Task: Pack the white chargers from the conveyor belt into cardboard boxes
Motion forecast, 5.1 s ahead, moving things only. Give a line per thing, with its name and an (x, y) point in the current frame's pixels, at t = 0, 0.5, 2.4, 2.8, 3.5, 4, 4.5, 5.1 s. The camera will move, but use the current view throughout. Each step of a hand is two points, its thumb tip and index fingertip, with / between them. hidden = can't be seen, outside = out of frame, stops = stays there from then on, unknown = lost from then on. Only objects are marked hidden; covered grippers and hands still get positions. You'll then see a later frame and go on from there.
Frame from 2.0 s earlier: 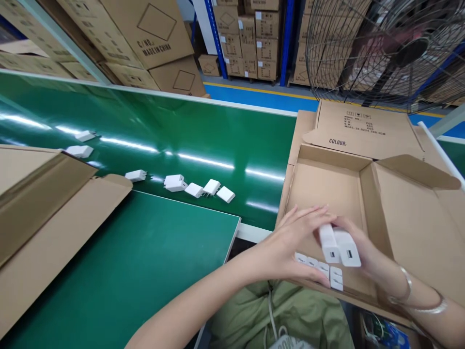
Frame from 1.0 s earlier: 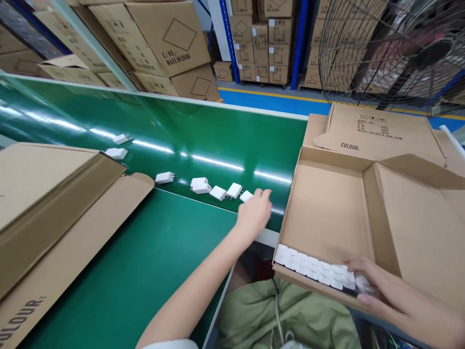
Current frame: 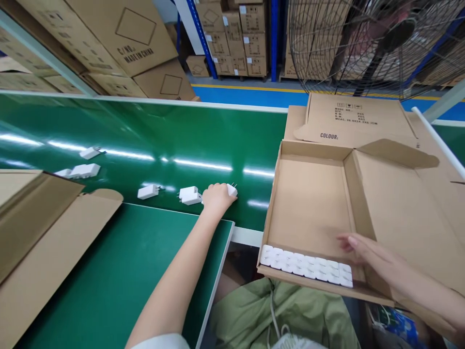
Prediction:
second pair of white chargers: (229, 191) (295, 267) (344, 241) (361, 271) (363, 276) stops
stack of four white chargers: (190, 196) (190, 196) (190, 196) (190, 196) (227, 206) (226, 206) (229, 213) (210, 192)
left hand: (236, 196)/(228, 192) (310, 265)/(318, 245) (263, 225)/(272, 223) (243, 210)/(250, 205) (244, 221)/(239, 212) (247, 212)/(234, 215) (243, 213)/(233, 216) (226, 196)/(217, 185)
right hand: (353, 243)/(339, 239) (302, 216)/(282, 224) (343, 235)/(334, 218) (355, 273)/(346, 249) (249, 198)/(244, 195) (229, 192)/(236, 200) (249, 224)/(232, 201) (227, 205)/(213, 184)

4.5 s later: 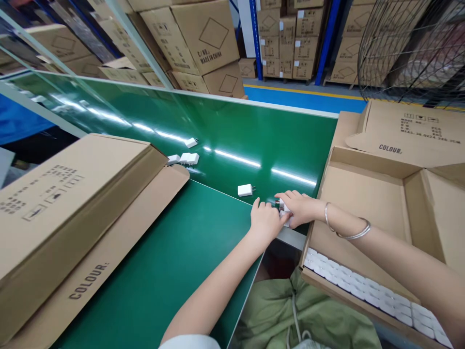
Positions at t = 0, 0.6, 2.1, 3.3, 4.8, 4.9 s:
stack of four white chargers: (284, 210) (270, 187) (299, 201) (344, 205) (442, 289) (443, 289)
left hand: (288, 213)/(276, 213) (274, 193)/(266, 181) (284, 204)/(282, 195) (274, 187)/(279, 188) (286, 199)/(289, 201) (286, 198)/(289, 200)
right hand: (292, 225)/(276, 199) (274, 201)/(264, 179) (301, 191)/(293, 186) (354, 186)/(329, 190) (440, 247)/(393, 250) (440, 248)/(390, 250)

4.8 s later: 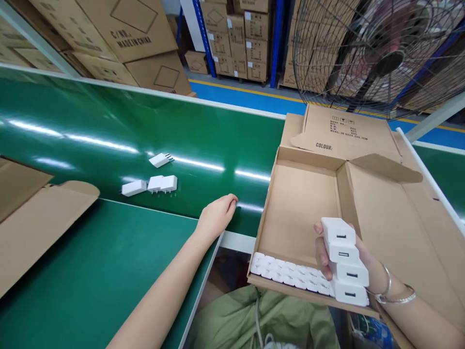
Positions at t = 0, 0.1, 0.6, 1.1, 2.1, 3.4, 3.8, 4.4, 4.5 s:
stack of four white chargers: (345, 262) (345, 262) (329, 271) (329, 278) (326, 269) (325, 264) stops
second stack of four white chargers: (157, 180) (157, 180) (157, 180) (157, 180) (157, 180) (157, 180) (196, 190) (215, 182) (211, 169)
left hand: (233, 202)/(239, 203) (233, 201)/(238, 202) (313, 290)/(326, 279) (321, 292)/(328, 283) (306, 269)/(311, 270) (288, 226)/(301, 222) (181, 199)/(187, 190) (223, 194)/(210, 184) (218, 194)/(210, 182)
right hand: (346, 225)/(321, 234) (346, 226)/(319, 234) (328, 234)/(303, 244) (329, 242)/(305, 253) (325, 232)/(299, 244) unknown

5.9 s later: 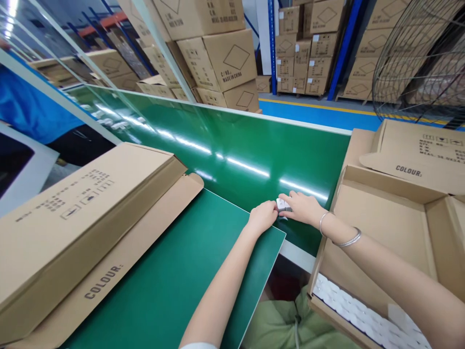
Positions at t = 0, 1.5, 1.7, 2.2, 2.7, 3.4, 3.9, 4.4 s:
second stack of four white chargers: (283, 207) (406, 288) (412, 289) (410, 299) (406, 292) (356, 264) (357, 296) (345, 294)
open shallow cardboard box: (384, 257) (362, 258) (360, 259) (361, 259) (363, 257) (366, 255) stops
left hand: (272, 210)/(276, 211) (305, 205)/(310, 216) (310, 211)/(308, 224) (310, 212)/(306, 225) (310, 212)/(307, 225) (348, 243)/(351, 248) (347, 273)/(340, 277) (326, 215)/(331, 229)
right hand: (280, 214)/(282, 200) (398, 249)/(367, 261) (406, 247)/(373, 261) (408, 253)/(372, 270) (396, 246)/(371, 263) (346, 271)/(341, 254) (361, 274)/(338, 275) (356, 246)/(342, 255)

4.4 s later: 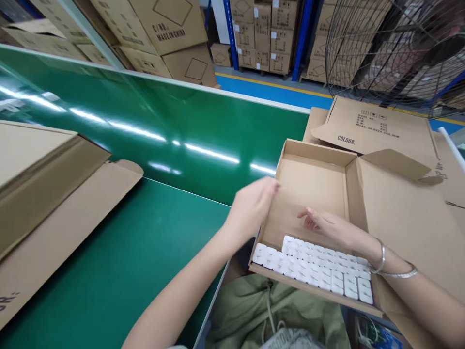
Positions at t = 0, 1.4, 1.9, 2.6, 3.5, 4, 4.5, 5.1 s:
left hand: (277, 184)/(284, 198) (255, 200)/(255, 203) stops
right hand: (307, 210)/(299, 221) (295, 210)/(294, 220) (263, 238)/(274, 253) (270, 234)/(276, 246) (274, 234)/(285, 245) (279, 229)/(287, 239) (277, 225)/(289, 235) (291, 237)/(293, 239)

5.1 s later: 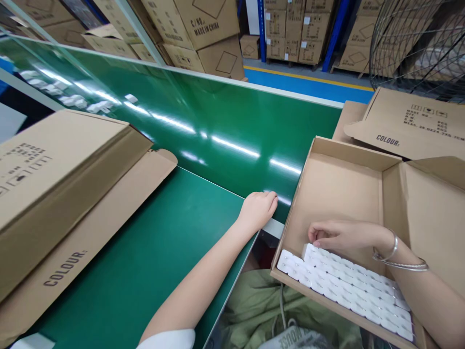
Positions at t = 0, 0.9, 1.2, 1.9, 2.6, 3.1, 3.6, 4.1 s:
right hand: (314, 245)/(315, 247) (315, 251)/(315, 248) (314, 250)/(315, 247) (315, 252)/(315, 243) (315, 252)/(312, 244) (314, 252)/(303, 250) (310, 243)/(300, 247) (309, 230)/(302, 233)

